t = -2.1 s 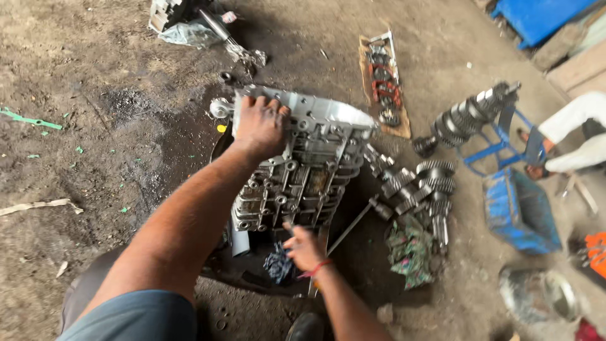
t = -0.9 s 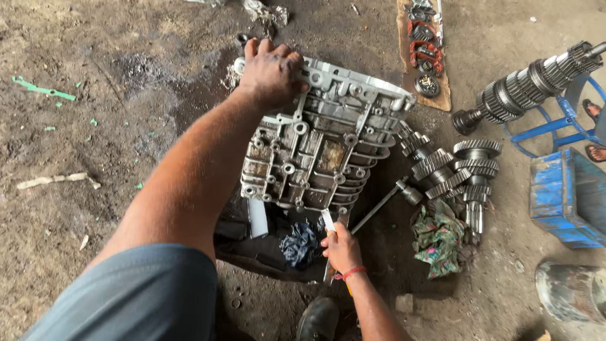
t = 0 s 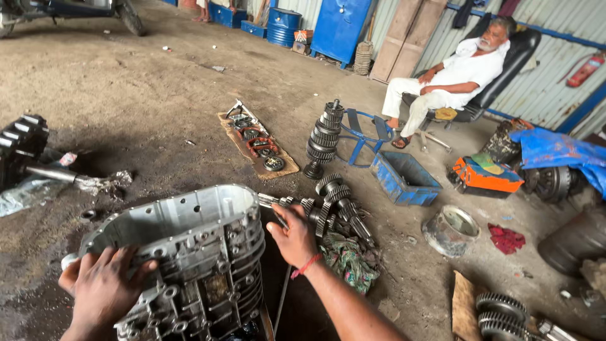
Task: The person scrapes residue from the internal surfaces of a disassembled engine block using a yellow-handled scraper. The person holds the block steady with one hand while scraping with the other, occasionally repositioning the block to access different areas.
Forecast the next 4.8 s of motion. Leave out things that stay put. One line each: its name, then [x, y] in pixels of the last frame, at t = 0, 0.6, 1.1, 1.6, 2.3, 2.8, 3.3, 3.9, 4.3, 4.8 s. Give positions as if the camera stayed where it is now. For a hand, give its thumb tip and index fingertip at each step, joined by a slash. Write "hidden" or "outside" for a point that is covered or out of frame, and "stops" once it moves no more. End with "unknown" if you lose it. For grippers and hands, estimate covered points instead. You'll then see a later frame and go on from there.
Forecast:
silver metal engine block: [185, 265] [193, 262] [217, 286] [215, 286] [209, 275] [211, 267] [208, 268] [204, 275] [204, 276] [201, 272]
yellow-handled scraper: [283, 223] [281, 239] [313, 256] [292, 234] [297, 252] [320, 301] [289, 313] [273, 299] [237, 284] [229, 277]
left hand: [153, 261]/[134, 246] [154, 271]/[136, 258] [189, 340]/[187, 335] [222, 331]/[208, 312] [202, 261]/[165, 254] [192, 245]/[166, 250] [193, 246]/[160, 251] [188, 241]/[171, 246] [191, 244]/[171, 250] [194, 245]/[176, 245]
right hand: [270, 227]/[274, 207] [269, 254]/[271, 231] [304, 257]/[297, 244] [296, 239]/[282, 223] [287, 243]/[282, 224] [304, 282]/[306, 285] [275, 291]/[274, 292] [262, 266]/[256, 271] [232, 283]/[230, 273] [226, 283]/[228, 269]

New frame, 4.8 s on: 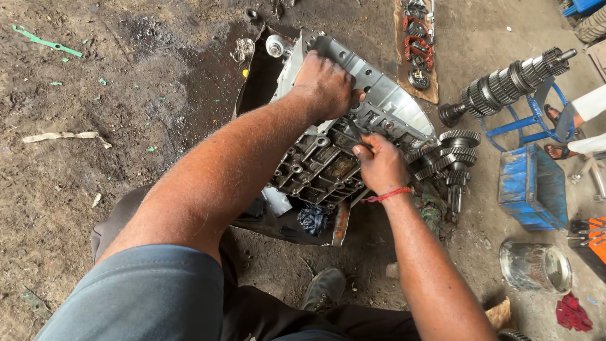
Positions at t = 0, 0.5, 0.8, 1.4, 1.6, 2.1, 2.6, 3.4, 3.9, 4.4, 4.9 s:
yellow-handled scraper: [363, 145] [364, 149] [368, 144] [365, 143] [361, 140] [385, 161] [371, 155] [363, 173] [362, 187] [355, 197] [331, 198]
right hand: [359, 147]/[365, 138] [360, 150]/[366, 143] [358, 146]/[366, 136] [355, 145]/[367, 134] [351, 144]/[361, 134] [374, 149]/[376, 141] [370, 140]/[364, 148] [363, 147]/[358, 157] [367, 149]/[361, 161] [350, 177]/[341, 179] [323, 186]/[325, 186]

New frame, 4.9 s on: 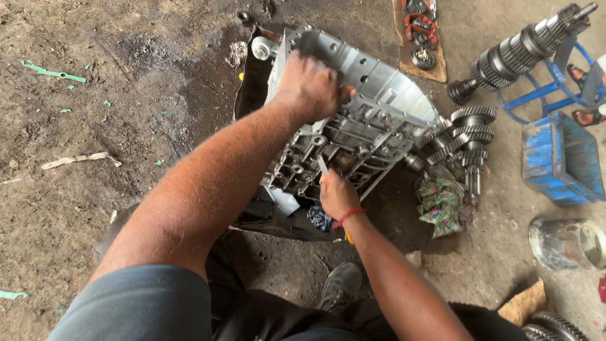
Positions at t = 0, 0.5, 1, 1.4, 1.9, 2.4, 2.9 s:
yellow-handled scraper: [334, 192] [338, 201] [325, 181] [325, 175] [335, 183] [326, 176] [334, 180]
right hand: [324, 181]/[327, 180] [335, 197]/[335, 202] [324, 183]/[328, 185] [327, 176]/[330, 182] [327, 179]/[331, 184] [326, 177]/[329, 182] [330, 180]/[333, 185]

